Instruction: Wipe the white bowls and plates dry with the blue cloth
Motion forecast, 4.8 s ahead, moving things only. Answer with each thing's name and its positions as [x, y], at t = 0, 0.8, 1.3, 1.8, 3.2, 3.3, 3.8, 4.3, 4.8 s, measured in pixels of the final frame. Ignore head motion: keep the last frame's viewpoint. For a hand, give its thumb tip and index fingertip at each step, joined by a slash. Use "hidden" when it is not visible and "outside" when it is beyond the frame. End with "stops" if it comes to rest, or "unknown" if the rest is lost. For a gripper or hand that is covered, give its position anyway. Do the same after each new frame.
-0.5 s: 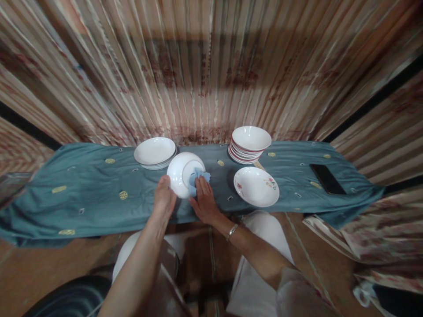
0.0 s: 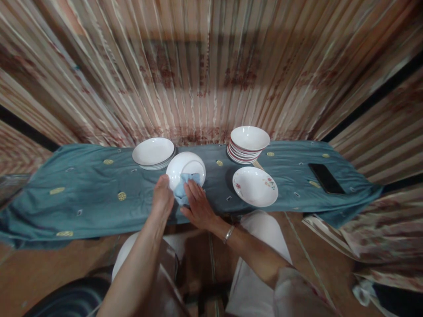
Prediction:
white floral plate: [185, 173] [185, 174] [189, 174] [189, 184] [191, 165] [192, 165] [202, 170] [203, 175] [203, 180]
light blue cloth: [186, 186] [197, 172] [207, 179] [189, 158] [201, 178] [200, 181] [200, 183] [208, 190] [217, 198]
left hand: [170, 173]/[169, 179] [172, 173]/[170, 180] [174, 172]/[173, 179] [184, 175]/[187, 179] [177, 164]/[176, 168] [178, 164]/[178, 169] [196, 171]/[198, 174] [200, 182]/[202, 184] [201, 193]/[202, 189]
right hand: [179, 210]/[184, 185] [192, 187]/[196, 171] [214, 171]/[206, 171] [189, 173]/[184, 162] [207, 169]/[202, 171] [204, 172]/[198, 173] [194, 177]/[191, 180] unknown

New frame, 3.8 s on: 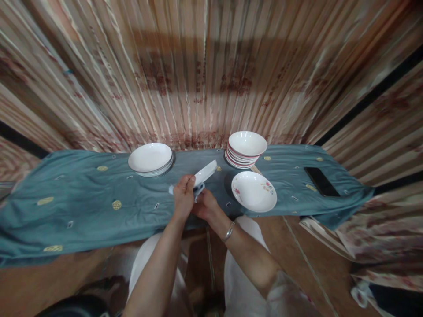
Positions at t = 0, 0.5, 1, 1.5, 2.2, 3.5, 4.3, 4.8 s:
white floral plate: [201, 176] [203, 181] [202, 186] [197, 183] [194, 194] hidden [198, 193] [199, 193]
light blue cloth: [199, 189] [208, 197] [216, 205] [217, 203] [195, 188] [190, 201] [202, 176] [184, 179]
left hand: [195, 178]/[198, 181] [199, 189]/[202, 191] [200, 200]/[201, 196] [185, 192]/[186, 188] [180, 194]/[181, 190] unknown

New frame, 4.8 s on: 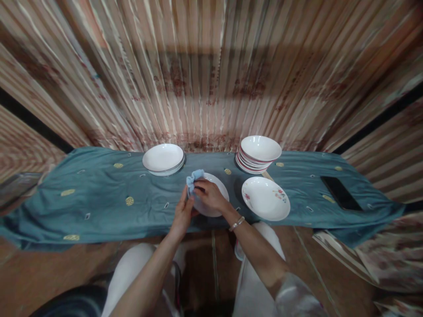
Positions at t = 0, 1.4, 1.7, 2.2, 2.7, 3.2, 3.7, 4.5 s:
light blue cloth: [194, 180] [211, 176] [196, 182] [201, 204] [216, 181] [199, 177] [195, 203] [216, 186]
right hand: [194, 190]/[190, 190] [209, 182]/[209, 177] [196, 188]/[194, 185] [208, 215]/[207, 216] [219, 191]/[216, 184] [200, 186]/[197, 179] [201, 214]/[196, 214] [219, 197]/[213, 191]

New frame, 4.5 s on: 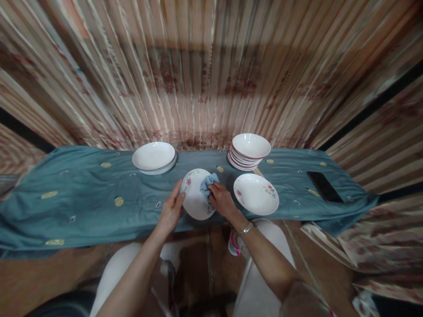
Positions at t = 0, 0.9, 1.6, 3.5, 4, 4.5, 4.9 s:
white floral plate: [198, 195] [198, 197] [186, 179] [258, 193] stops
light blue cloth: [209, 183] [192, 173] [205, 186] [282, 209] [277, 211] [272, 213] [225, 189]
left hand: [187, 191]/[181, 181] [187, 193]/[181, 182] [171, 183]/[163, 174] [240, 202]/[242, 201] [237, 200]/[240, 196] [233, 196]/[234, 192] [221, 200]/[212, 177]
right hand: [211, 194]/[205, 189] [196, 177]/[191, 168] [204, 185]/[206, 191] [278, 200]/[283, 211] unknown

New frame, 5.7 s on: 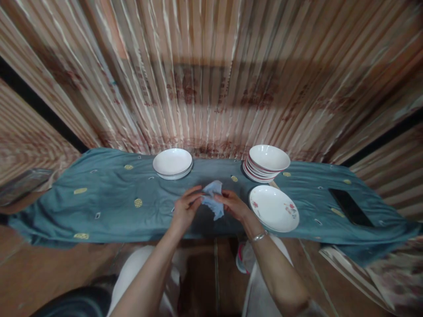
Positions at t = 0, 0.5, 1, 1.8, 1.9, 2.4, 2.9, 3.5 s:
light blue cloth: [213, 199] [198, 209] [211, 200] [209, 198] [208, 196] [210, 206] [196, 183] [195, 173]
left hand: [203, 197]/[205, 196] [197, 190]/[195, 192] unknown
right hand: [214, 196]/[211, 197] [210, 211]/[205, 193] [218, 195]/[217, 197] [216, 197]/[214, 196] [217, 196]/[215, 194] [213, 200]/[211, 201] [188, 171]/[194, 179] [189, 166]/[193, 166]

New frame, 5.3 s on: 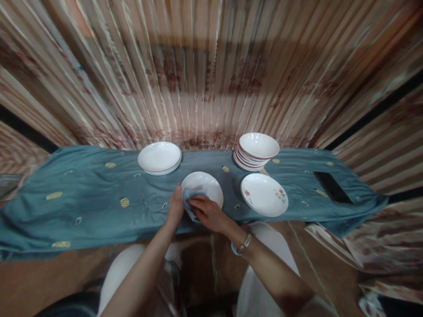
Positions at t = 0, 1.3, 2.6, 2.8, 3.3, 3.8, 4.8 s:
light blue cloth: [192, 199] [213, 185] [204, 183] [207, 186] [201, 204] [196, 188] [217, 183]
right hand: [195, 209]/[185, 203] [213, 193]/[208, 188] [203, 188]/[200, 182] [207, 191]/[204, 187] [203, 213]/[197, 209] [195, 193]/[190, 184] [219, 189]/[214, 182]

